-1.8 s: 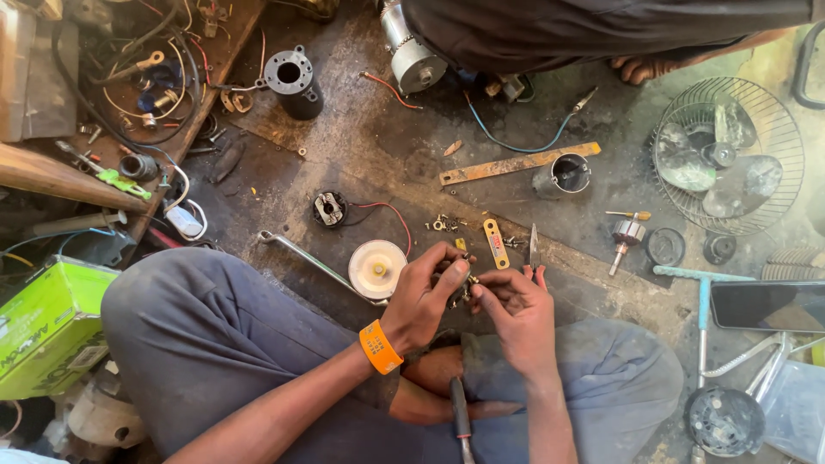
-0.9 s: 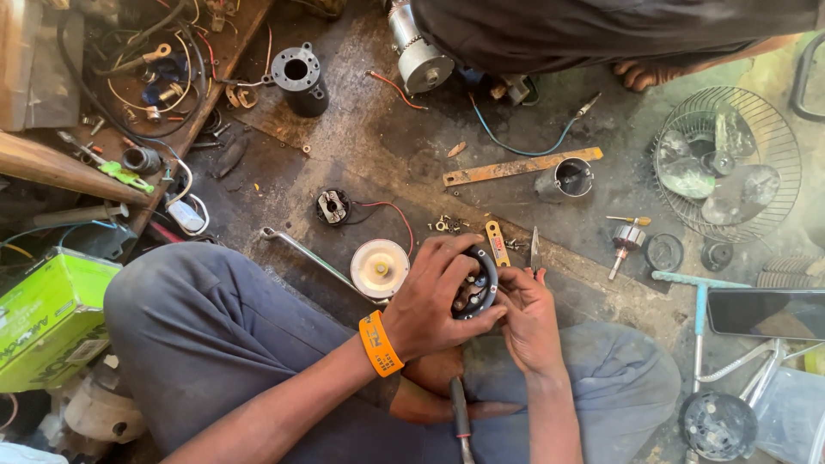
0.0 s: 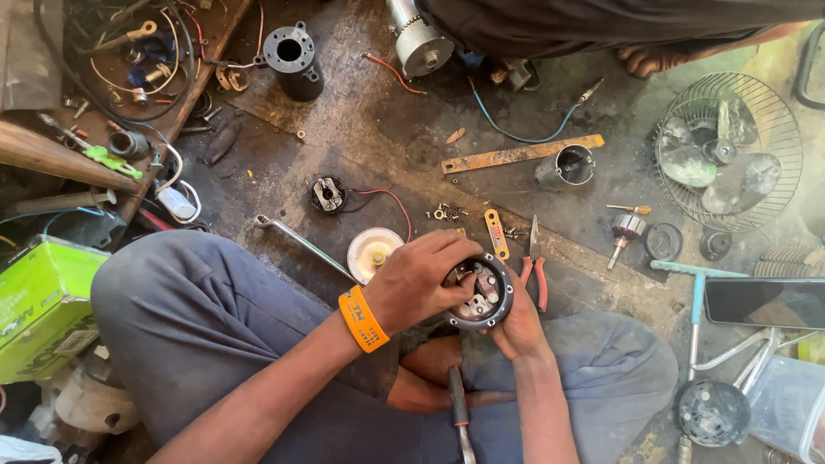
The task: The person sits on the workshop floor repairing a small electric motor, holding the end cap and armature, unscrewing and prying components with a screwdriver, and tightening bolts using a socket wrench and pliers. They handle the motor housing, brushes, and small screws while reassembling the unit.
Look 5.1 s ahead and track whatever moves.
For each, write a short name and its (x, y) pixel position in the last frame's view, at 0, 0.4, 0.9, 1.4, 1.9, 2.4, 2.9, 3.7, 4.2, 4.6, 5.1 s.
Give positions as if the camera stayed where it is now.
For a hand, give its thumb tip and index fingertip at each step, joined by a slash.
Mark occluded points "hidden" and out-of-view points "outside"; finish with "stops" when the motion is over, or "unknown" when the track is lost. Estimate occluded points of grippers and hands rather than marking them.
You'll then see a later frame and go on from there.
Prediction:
black round motor end cap: (478, 291) (476, 279) (407, 204) (431, 239) (432, 240) (431, 237) (434, 238) (429, 243) (431, 237) (430, 232) (442, 244)
yellow-handled screwdriver: (463, 250) (463, 250) (463, 250) (518, 252) (477, 259) (454, 264) (444, 261) (437, 257) (440, 253) (494, 266) (500, 269)
left hand: (472, 283)/(477, 252) (471, 269)/(467, 238) (398, 191)/(407, 182) (409, 207)/(430, 218) (420, 210)/(434, 218) (424, 210)/(438, 209) (417, 207)/(427, 211) (415, 200)/(416, 227) (414, 199)/(419, 231) (414, 193)/(430, 211) (440, 203)/(452, 232)
right hand: (509, 269)/(486, 262) (508, 263)/(482, 257) (495, 251)/(502, 243) (508, 250)/(518, 238) (482, 252)/(485, 244) (458, 260)/(464, 252) (453, 261)/(461, 246) (447, 264)/(450, 251) (450, 259)/(450, 248) (496, 269)/(499, 252) (494, 274)/(500, 258)

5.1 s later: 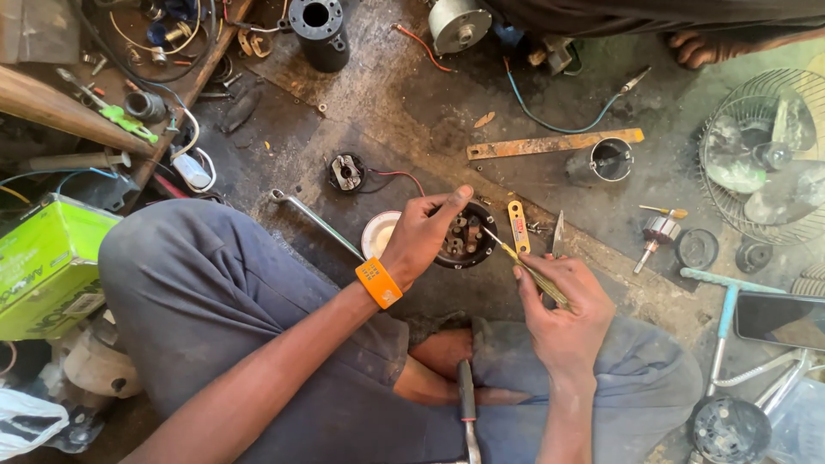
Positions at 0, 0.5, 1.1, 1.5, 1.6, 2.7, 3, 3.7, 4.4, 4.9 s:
black round motor end cap: (464, 235) (458, 240) (445, 222) (462, 238) (465, 243) (482, 275) (483, 273) (481, 267) (483, 250) (486, 243)
yellow-handled screwdriver: (528, 268) (515, 264) (537, 268) (502, 270) (495, 273) (481, 300) stops
left hand: (466, 191)/(475, 222) (476, 205)/(463, 222) (459, 190)/(450, 201) (466, 192)/(472, 213) (471, 196)/(477, 218) (495, 230)/(486, 247) (494, 229)/(491, 248) (492, 231)/(498, 232) (485, 296)/(502, 226) (468, 253)/(494, 233)
right hand: (519, 271)/(527, 255) (511, 262)/(506, 253) (531, 264)/(525, 253) (500, 271)/(501, 254) (492, 277)/(500, 257) (512, 256)/(491, 244) (516, 257)/(497, 242) (500, 261)/(491, 244) (509, 255)/(496, 244) (509, 253)/(487, 256)

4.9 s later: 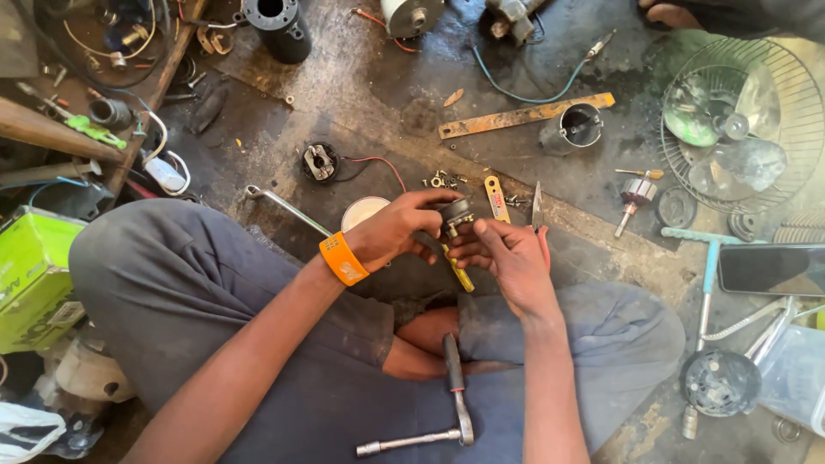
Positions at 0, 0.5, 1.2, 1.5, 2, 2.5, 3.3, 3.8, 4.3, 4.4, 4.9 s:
black round motor end cap: (458, 217) (461, 219) (463, 223) (462, 222) (462, 222) (461, 217) (450, 205) (436, 204) (440, 214) stops
yellow-handled screwdriver: (456, 268) (456, 268) (456, 268) (456, 268) (456, 268) (456, 268) (461, 269) (515, 225) (490, 234) stops
left hand: (438, 226)/(464, 206) (443, 234)/(469, 206) (448, 241)/(472, 210) (449, 244)/(473, 209) (449, 244)/(473, 208) (446, 235)/(469, 202) (457, 240)/(458, 175) (445, 240)/(440, 164) (443, 250)/(442, 174) (445, 247)/(446, 174) (447, 251)/(452, 179)
right hand: (482, 225)/(461, 230) (476, 230)/(468, 227) (478, 232)/(474, 232) (483, 231)/(473, 234) (482, 233)/(477, 230) (486, 229)/(480, 227) (458, 256)/(470, 251) (516, 236)/(514, 219) (488, 235)/(487, 225) (488, 238)/(485, 229) (502, 235)/(487, 228)

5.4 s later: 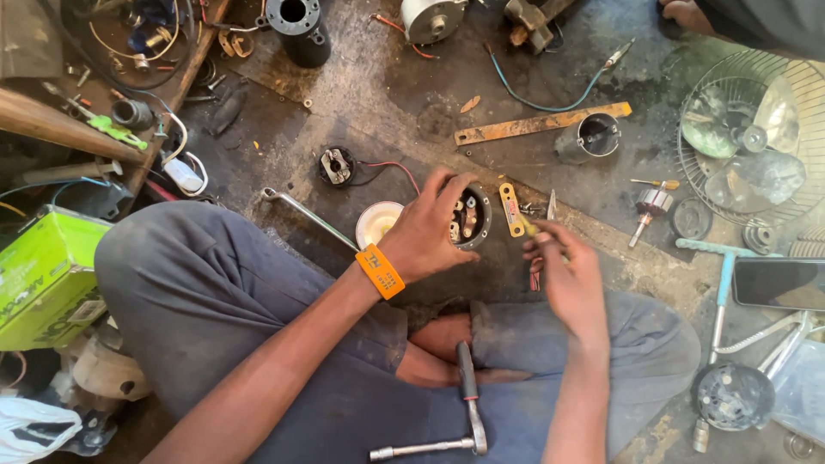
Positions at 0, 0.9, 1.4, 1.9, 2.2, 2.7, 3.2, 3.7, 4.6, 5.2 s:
black round motor end cap: (465, 217) (432, 199) (428, 200) (446, 217) (460, 237) (466, 243) (467, 234) (470, 253) (468, 248) (457, 222)
yellow-handled screwdriver: (535, 233) (419, 273) stops
ratchet socket wrench with extension: (473, 411) (473, 411) (477, 406) (572, 386) (596, 377) (568, 320) (536, 313) (525, 347) (522, 352) (543, 320)
left hand: (475, 261)/(472, 176) (447, 190)/(440, 165) (444, 193)/(443, 172) (434, 175)/(449, 177) (447, 198)/(481, 202) (463, 209)/(493, 200) (476, 228)/(489, 211) (488, 243)/(494, 258) (488, 239)/(494, 242) (484, 213)/(489, 208)
right hand: (540, 236)/(528, 224) (505, 252)/(518, 253) (475, 462)/(445, 411) (570, 394)/(566, 365) (592, 390)/(579, 358) (550, 310)/(551, 304) (542, 300)/(519, 290) (494, 336)/(488, 332) (489, 339)/(485, 324) (498, 310)/(484, 294)

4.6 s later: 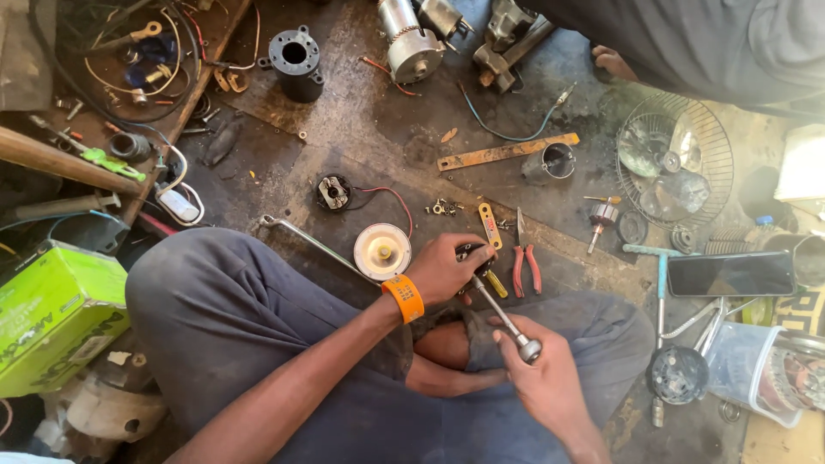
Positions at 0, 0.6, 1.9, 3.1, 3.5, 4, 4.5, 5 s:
black round motor end cap: (473, 259) (469, 236) (468, 243) (491, 284) (489, 283) (490, 284) (495, 296) (495, 297)
ratchet socket wrench with extension: (525, 345) (543, 315) (509, 341) (487, 386) (474, 386) (488, 384) (495, 391) (486, 396)
left hand: (492, 250)/(493, 253) (494, 228)/(494, 224) (494, 230)/(487, 243) (521, 284)/(516, 290) (520, 280)/(511, 289) (521, 283)/(511, 289) (525, 300)/(514, 300) (526, 301)/(516, 299)
right hand: (496, 337)/(489, 325) (505, 310)/(490, 298) (480, 344)/(478, 312) (486, 357)/(475, 355) (486, 356)/(467, 351) (488, 351)/(469, 348) (476, 362)/(471, 353) (491, 367)/(477, 363)

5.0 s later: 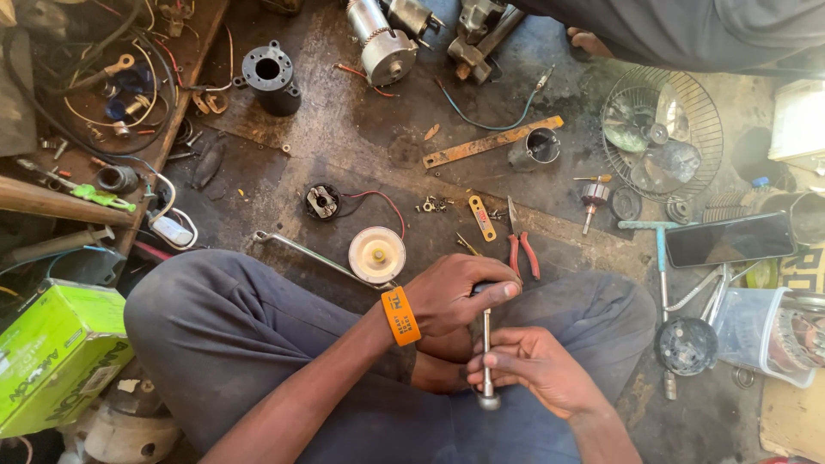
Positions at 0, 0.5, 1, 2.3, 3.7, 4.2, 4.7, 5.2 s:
ratchet socket wrench with extension: (489, 387) (496, 382) (510, 383) (489, 386) (508, 377) (505, 382) (495, 385) (483, 300)
left hand: (514, 290)/(507, 289) (508, 284)/(497, 287) (494, 310)/(516, 284) (487, 303)/(516, 285) (489, 309)/(508, 280) (479, 303)/(511, 283) stops
right hand: (491, 357)/(478, 355) (498, 347)/(473, 344) (488, 349)/(481, 333) (484, 356)/(484, 357) (494, 337)/(475, 339) (487, 348)/(489, 348) (502, 352)/(485, 351) (481, 260)/(485, 259)

